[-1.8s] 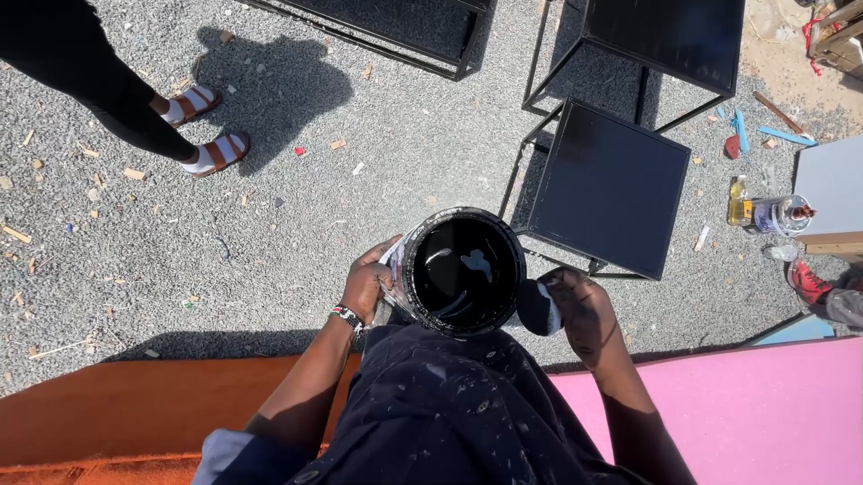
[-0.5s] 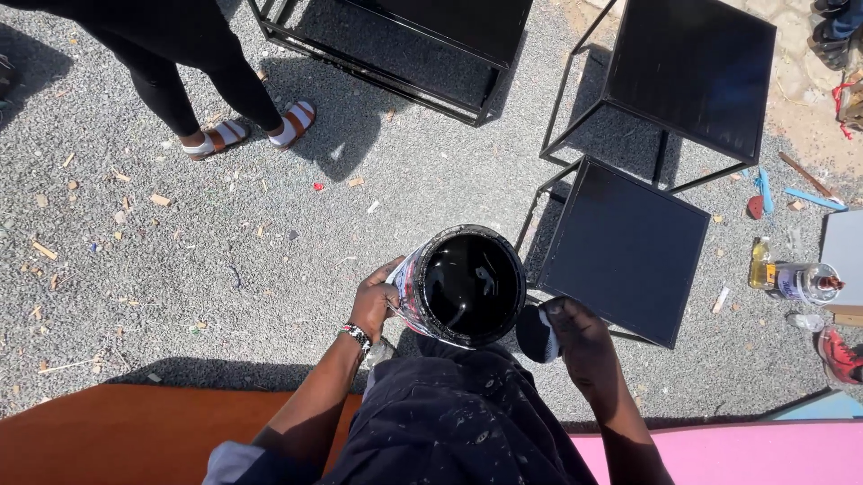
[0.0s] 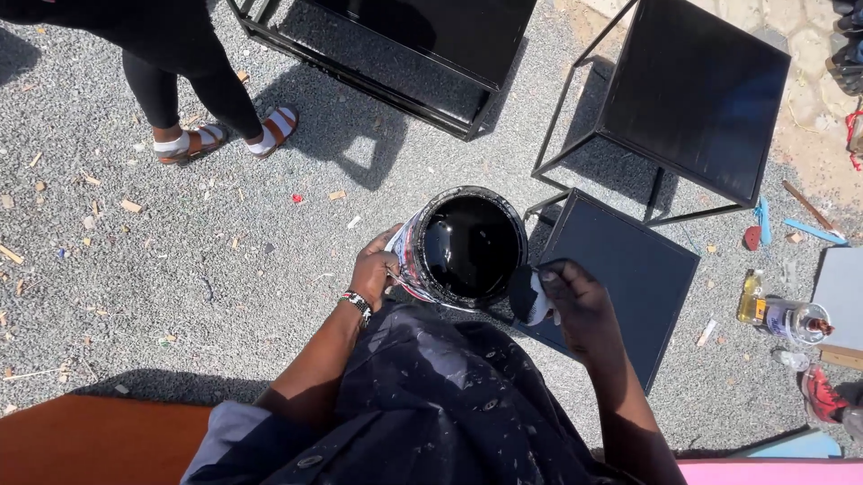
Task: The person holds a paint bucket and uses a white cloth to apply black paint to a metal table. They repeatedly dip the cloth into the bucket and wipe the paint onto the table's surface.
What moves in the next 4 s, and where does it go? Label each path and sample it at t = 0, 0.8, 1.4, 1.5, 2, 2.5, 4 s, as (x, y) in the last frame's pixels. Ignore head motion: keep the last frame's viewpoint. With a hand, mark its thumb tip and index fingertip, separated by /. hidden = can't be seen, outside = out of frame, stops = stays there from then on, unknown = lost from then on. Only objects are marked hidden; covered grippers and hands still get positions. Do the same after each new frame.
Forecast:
open can of black paint: (461, 251) (513, 120) (513, 98) (507, 85) (490, 127) (488, 233) (367, 382)
paint-stained white cloth pad: (531, 296) (554, 102) (552, 88) (551, 79) (527, 132) (516, 326) outside
left hand: (400, 273)/(404, 228) (447, 134)/(452, 105) (435, 110)/(434, 86) (435, 97)/(446, 68) (423, 128)/(436, 106) (422, 241)/(424, 212) (298, 351)/(335, 316)
right hand: (547, 273)/(537, 280) (581, 86)/(568, 101) (577, 75)/(573, 80) (579, 58)/(575, 76) (552, 117)/(539, 133) (541, 318)/(528, 323) outside

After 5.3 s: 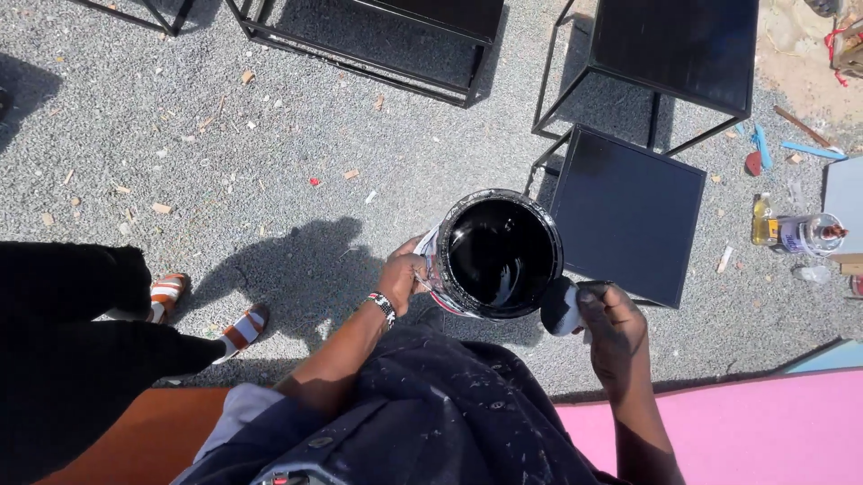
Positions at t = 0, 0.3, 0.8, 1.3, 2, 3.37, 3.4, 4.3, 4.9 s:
open can of black paint: (494, 256) (471, 254) (482, 251) (497, 257) (489, 253) (500, 256) (496, 255) (498, 247) (523, 255)
paint-stained white cloth pad: (562, 307) (556, 309) (552, 302) (554, 299) (559, 298) (593, 301) (596, 304) (610, 314) (602, 332)
left hand: (426, 272)/(432, 235) (409, 262)/(418, 226) (420, 260)/(427, 223) (434, 258)/(442, 224) (425, 261)/(432, 227) (435, 248)/(436, 247) (431, 244)/(430, 245) (432, 244)/(444, 214) (451, 250)/(459, 232)
right hand: (586, 294)/(575, 297) (573, 298)/(567, 295) (570, 289)/(557, 290) (575, 286)/(563, 289) (581, 285)/(570, 288) (627, 302)/(614, 295) (640, 294)/(617, 292) (630, 310)/(633, 299) (616, 330)/(622, 332)

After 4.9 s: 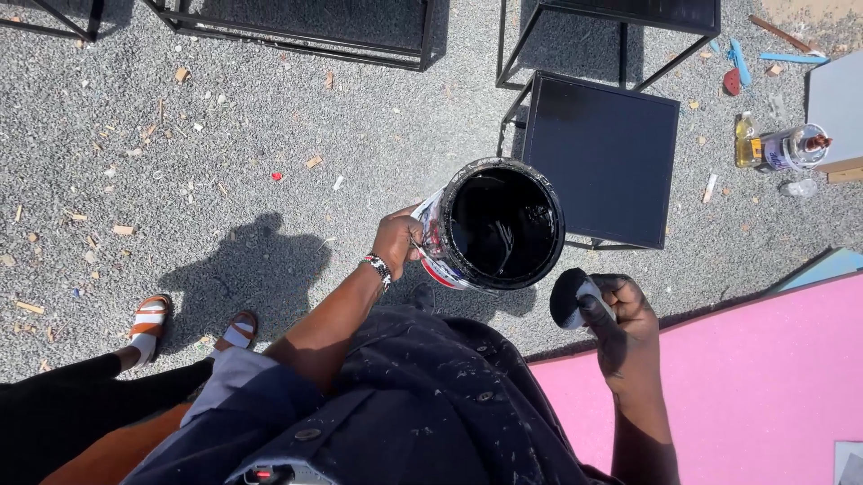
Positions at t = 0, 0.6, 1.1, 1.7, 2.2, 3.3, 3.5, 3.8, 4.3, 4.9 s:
open can of black paint: (492, 225) (479, 227) (475, 225) (502, 235) (498, 240) (475, 219) (478, 216) (467, 217) (468, 221) (472, 213)
paint-stained white cloth pad: (574, 299) (581, 295) (587, 295) (584, 293) (580, 286) (567, 285) (567, 286) (562, 286) (563, 289) (570, 287)
left hand: (416, 233)/(423, 211) (408, 232)/(414, 226) (404, 228)/(405, 223) (437, 232)/(446, 207) (425, 238)/(416, 240) (407, 237)/(408, 212) (413, 237)/(418, 204) (404, 242)/(400, 210) (400, 237)/(408, 209) (405, 232)/(412, 198)
right hand: (587, 295)/(595, 296) (597, 306)/(610, 299) (595, 304)/(607, 291) (594, 293)/(598, 280) (590, 286)/(593, 272) (577, 285)/(579, 271) (575, 285)/(576, 273) (571, 285)/(570, 272) (572, 290)/(574, 277) (581, 288)/(574, 281)

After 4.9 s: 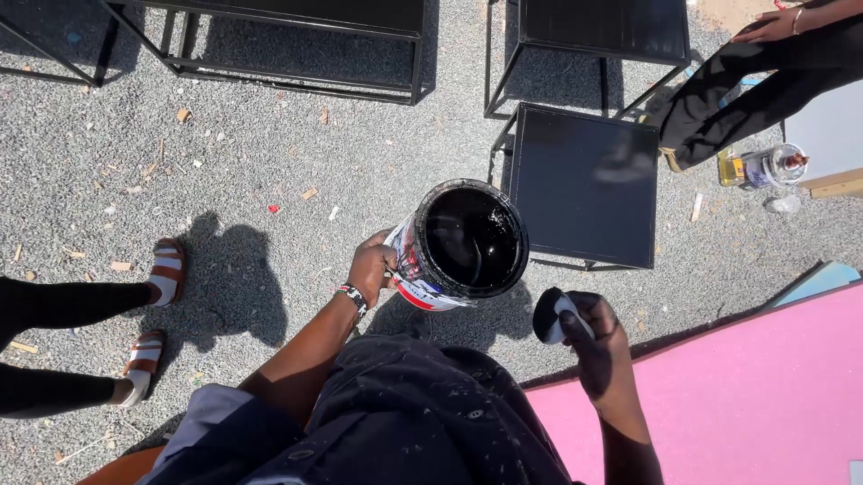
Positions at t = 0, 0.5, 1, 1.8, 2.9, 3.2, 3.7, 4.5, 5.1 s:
open can of black paint: (460, 244) (474, 248) (476, 231) (432, 198) (321, 108) (323, 137) (350, 126) (310, 110) (311, 109)
paint-stained white cloth pad: (554, 315) (558, 299) (559, 308) (554, 285) (294, 70) (320, 106) (320, 114) (330, 123) (330, 139)
left hand: (394, 264)/(401, 230) (408, 265)/(406, 234) (415, 258)/(417, 223) (376, 238)/(369, 203) (247, 135)/(261, 99) (246, 142)/(267, 117) (277, 138)/(295, 121) (248, 140)/(240, 143) (248, 144)/(255, 104)
right hand: (565, 316)/(558, 309) (566, 310)/(572, 294) (571, 317)/(571, 303) (566, 291)/(566, 276) (284, 66)/(306, 59) (324, 98)/(328, 89) (320, 106)/(332, 112) (333, 118)/(352, 115) (335, 139)/(349, 137)

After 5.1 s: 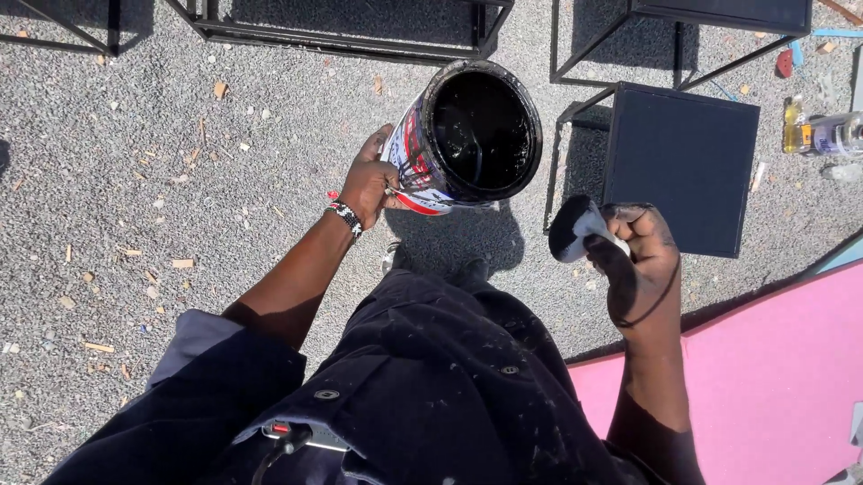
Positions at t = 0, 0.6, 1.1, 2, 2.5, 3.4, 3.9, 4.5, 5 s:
open can of black paint: (465, 139) (489, 165) (491, 183) (470, 186) (468, 188) (494, 190) (542, 184) (548, 196) (539, 200)
paint-stained white cloth pad: (578, 229) (522, 188) (480, 186) (532, 213) (532, 203) (577, 217) (650, 231) (677, 246) (670, 244)
left hand: (401, 184)/(393, 129) (416, 198)/(413, 138) (407, 217)/(403, 144) (393, 221)/(382, 156) (394, 226)/(383, 164) (424, 219)/(413, 165) (479, 236)/(461, 181) (493, 254)/(473, 206) (491, 262)/(465, 215)
right hand: (593, 233)/(604, 229) (520, 185)/(520, 197) (473, 190)/(499, 157) (561, 209)/(532, 180) (517, 239)/(515, 187) (561, 244)/(561, 200) (666, 239)/(639, 234) (691, 256)/(665, 245) (674, 266)/(658, 236)

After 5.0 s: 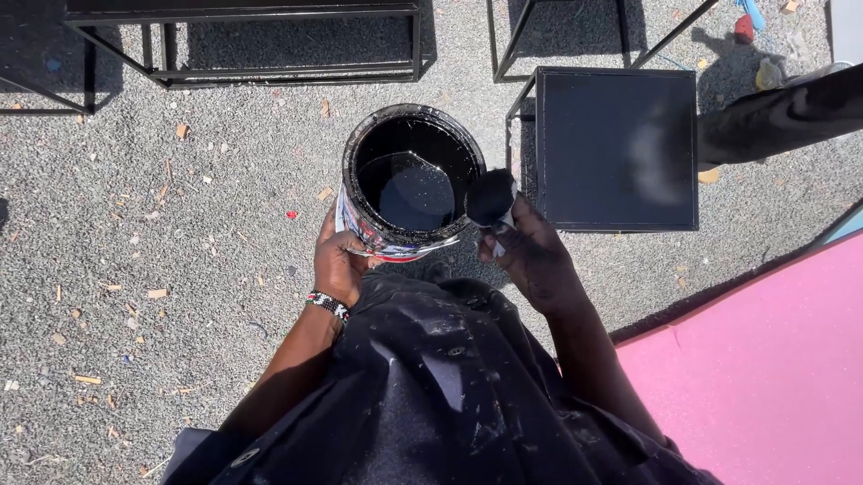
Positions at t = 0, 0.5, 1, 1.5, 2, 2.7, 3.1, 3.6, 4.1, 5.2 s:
open can of black paint: (410, 183) (422, 188) (429, 185) (436, 193) (440, 192) (472, 207) (477, 210) (472, 209) (455, 195) (449, 185)
paint-stained white cloth pad: (492, 201) (509, 198) (535, 200) (530, 215) (541, 227) (458, 214) stops
left hand: (360, 247)/(342, 207) (369, 242)/(347, 192) (366, 233)/(348, 176) (365, 223)/(358, 170) (364, 214)/(360, 163) (394, 212)/(398, 163) (394, 212)/(398, 164) (391, 219)/(397, 163) (375, 214)/(374, 161) (376, 207)/(372, 159)
right hand: (496, 223)/(484, 195) (510, 213)/(508, 202) (548, 218)/(537, 200) (549, 216)/(534, 211) (556, 231)/(552, 210) (457, 205)/(458, 191) (452, 212)/(456, 202) (463, 210)/(458, 208) (460, 206)/(458, 196) (461, 212)/(458, 199)

